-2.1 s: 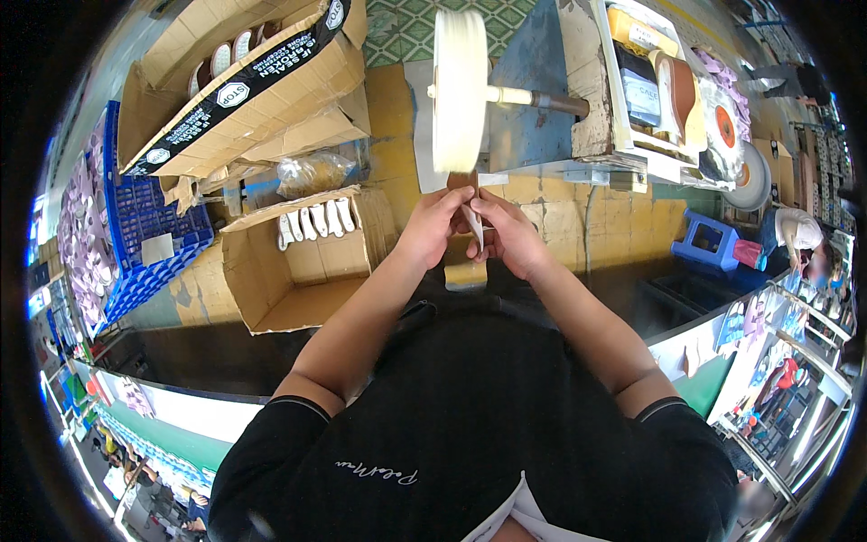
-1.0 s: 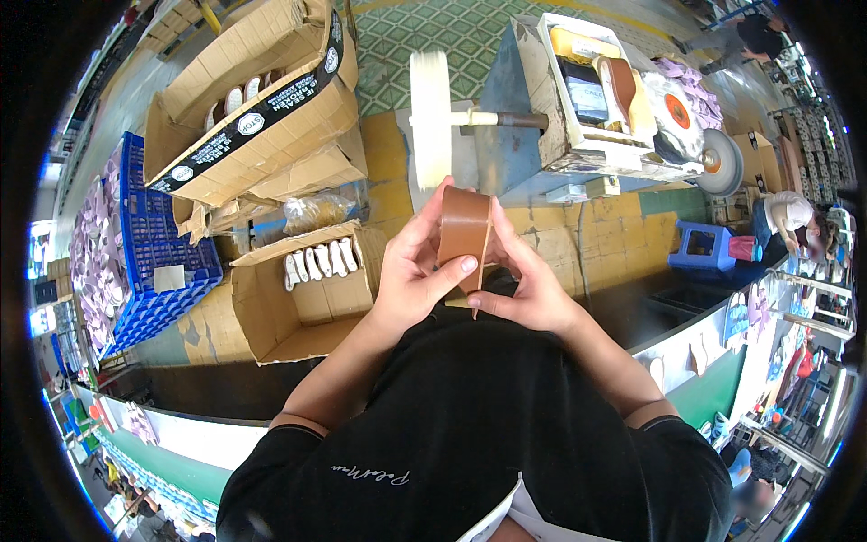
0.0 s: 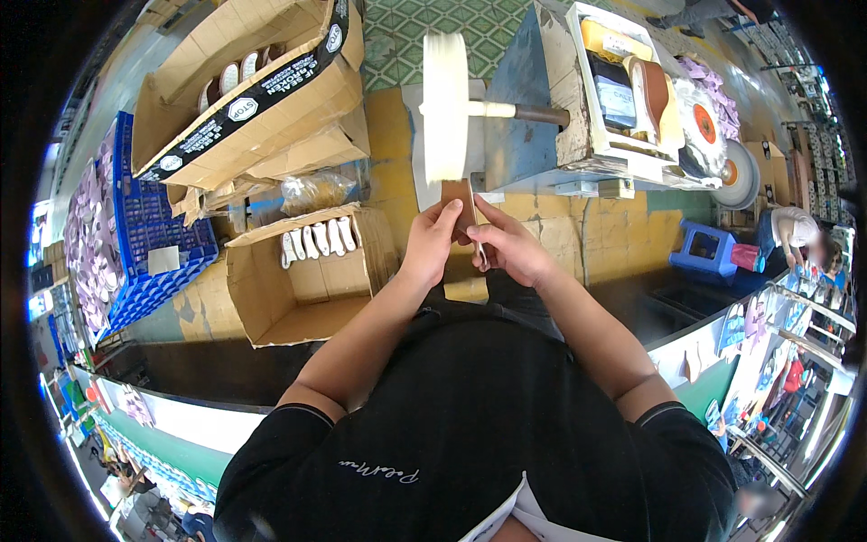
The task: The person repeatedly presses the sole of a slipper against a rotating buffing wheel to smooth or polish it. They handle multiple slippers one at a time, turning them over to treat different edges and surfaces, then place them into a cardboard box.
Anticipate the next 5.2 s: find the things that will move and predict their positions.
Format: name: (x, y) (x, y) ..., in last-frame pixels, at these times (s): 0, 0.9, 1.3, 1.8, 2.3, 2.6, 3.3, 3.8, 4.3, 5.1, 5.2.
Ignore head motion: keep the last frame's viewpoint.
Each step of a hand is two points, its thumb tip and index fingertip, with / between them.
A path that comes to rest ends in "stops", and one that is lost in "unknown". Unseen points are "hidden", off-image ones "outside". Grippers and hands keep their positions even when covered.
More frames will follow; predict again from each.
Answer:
brown and white wedge slipper sole: (461, 210) (460, 210) (465, 212) (495, 295) (493, 342) (467, 342) (494, 310) (487, 325) (483, 271) (449, 203) (450, 201)
left hand: (456, 202)/(467, 212) (456, 203)/(468, 213) (467, 220)/(458, 186) (498, 327)/(481, 237) (494, 379)/(483, 307) (426, 316)/(464, 297) (492, 340)/(495, 271) (417, 265)/(489, 301) (370, 261)/(436, 256) (420, 182)/(433, 180) (421, 182)/(434, 178)
right hand: (470, 230)/(473, 201) (465, 233)/(473, 201) (471, 269)/(482, 193) (493, 351)/(537, 255) (488, 368)/(531, 308) (484, 364)/(498, 320) (505, 333)/(493, 268) (509, 352)/(519, 296) (496, 304)/(523, 277) (439, 219)/(462, 215) (436, 215)/(462, 212)

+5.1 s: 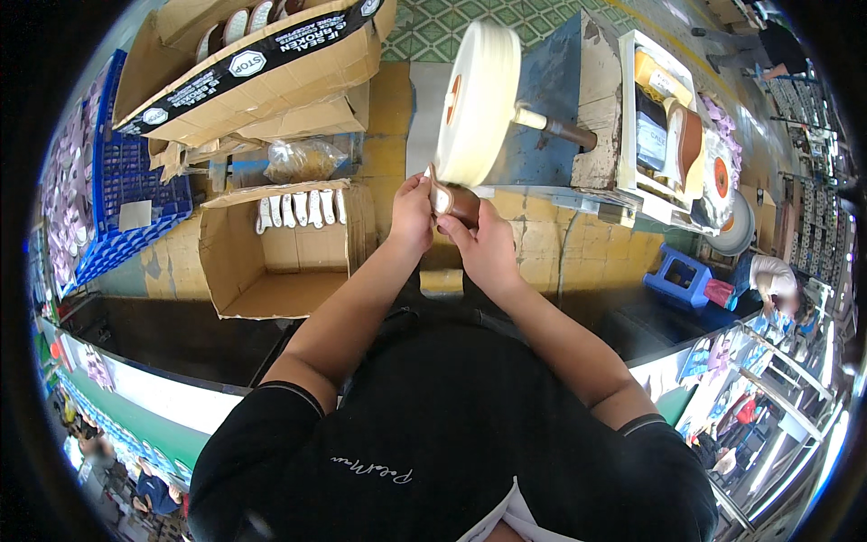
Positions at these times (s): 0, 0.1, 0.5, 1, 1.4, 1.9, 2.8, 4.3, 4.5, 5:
brown and white wedge slipper sole: (452, 202) (453, 200) (445, 204) (443, 199) (444, 199) (442, 194) (463, 298) (460, 263) (470, 271) (484, 339)
left hand: (424, 174)/(438, 173) (424, 172)/(438, 170) (429, 177)/(439, 173) (420, 171)/(431, 170) (413, 169)/(424, 168) (418, 165)/(430, 166) (419, 250)/(435, 223) (412, 269)/(409, 252) (432, 285)/(432, 260) (402, 318)/(472, 300)
right hand: (442, 220)/(465, 218) (439, 214)/(465, 214) (430, 217)/(460, 217) (431, 213)/(456, 211) (436, 214)/(455, 211) (436, 209)/(454, 207) (465, 353)/(479, 309) (486, 289)/(493, 236) (499, 301)/(516, 238) (495, 347)/(494, 251)

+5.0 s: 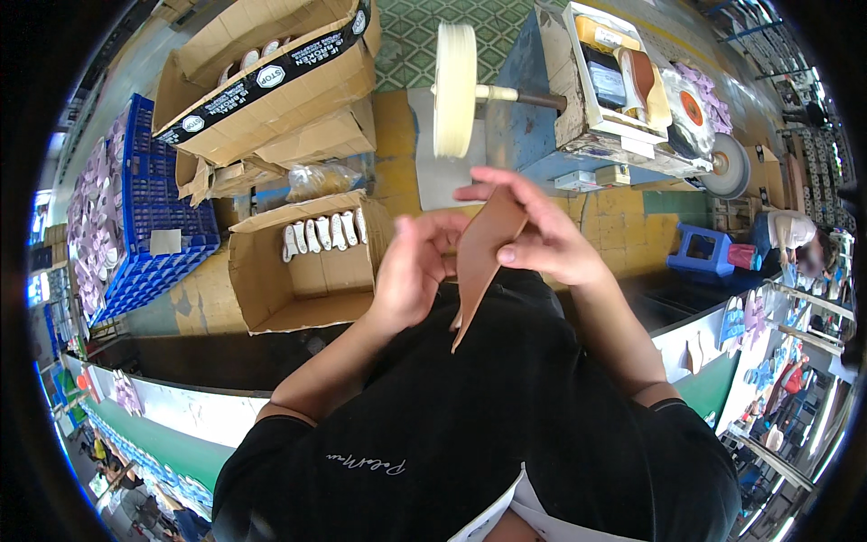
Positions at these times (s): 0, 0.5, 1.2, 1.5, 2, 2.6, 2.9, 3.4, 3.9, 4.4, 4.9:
brown and white wedge slipper sole: (485, 251) (452, 240) (447, 235) (446, 197) (442, 174) (444, 170) (430, 167) (449, 214) (475, 246) (478, 299) (469, 318)
left hand: (404, 227)/(470, 223) (440, 215)/(463, 212) (459, 209)/(476, 225) (415, 185)/(430, 191) (424, 165)/(419, 173) (427, 155)/(422, 160) (411, 154)/(410, 160) (428, 231)/(418, 211) (449, 281)/(440, 245) (445, 316)/(455, 289) (466, 279)/(454, 294)
right hand: (496, 254)/(479, 172) (461, 230)/(491, 197) (472, 223)/(474, 207) (467, 184)/(473, 190) (461, 166)/(463, 173) (463, 168)/(461, 177) (450, 167)/(450, 173) (466, 235)/(472, 199) (499, 273)/(508, 216) (508, 318)/(498, 258) (502, 334)/(476, 273)

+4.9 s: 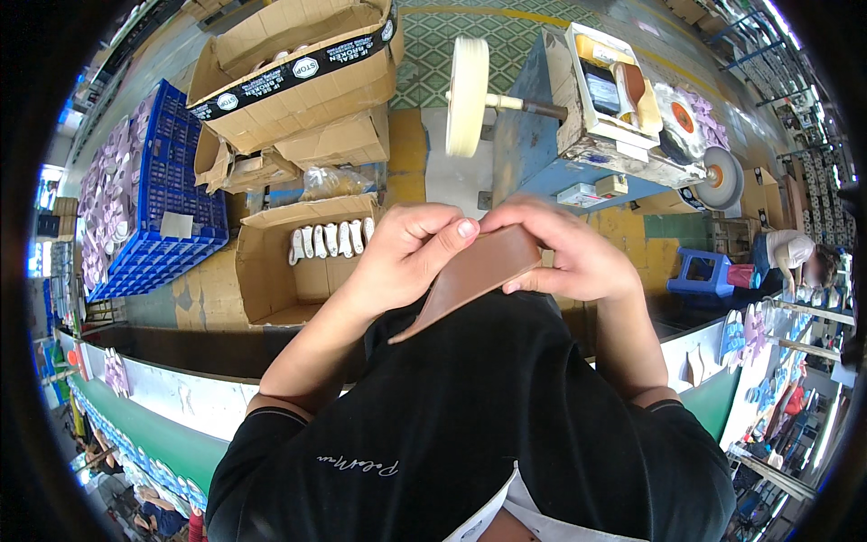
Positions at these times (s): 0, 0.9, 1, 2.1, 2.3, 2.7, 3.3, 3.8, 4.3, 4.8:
brown and white wedge slipper sole: (474, 271) (484, 204) (483, 207) (471, 207) (471, 198) (467, 185) (470, 183) (471, 177) (503, 191) (507, 225)
left hand: (473, 229)/(461, 251) (480, 235)/(459, 201) (487, 241)/(462, 202) (448, 187)/(456, 191) (457, 186)/(458, 184) (459, 175)/(457, 176) (462, 176)/(458, 178) (463, 173)/(460, 172) (493, 203)/(489, 180) (498, 239)/(495, 220)
right hand: (506, 290)/(483, 226) (513, 200)/(482, 175) (512, 199)/(482, 172) (473, 216)/(460, 196) (472, 191)/(462, 201) (468, 177)/(464, 191) (471, 179)/(467, 194) (470, 180)/(463, 184) (491, 226)/(501, 165) (492, 271)/(515, 188)

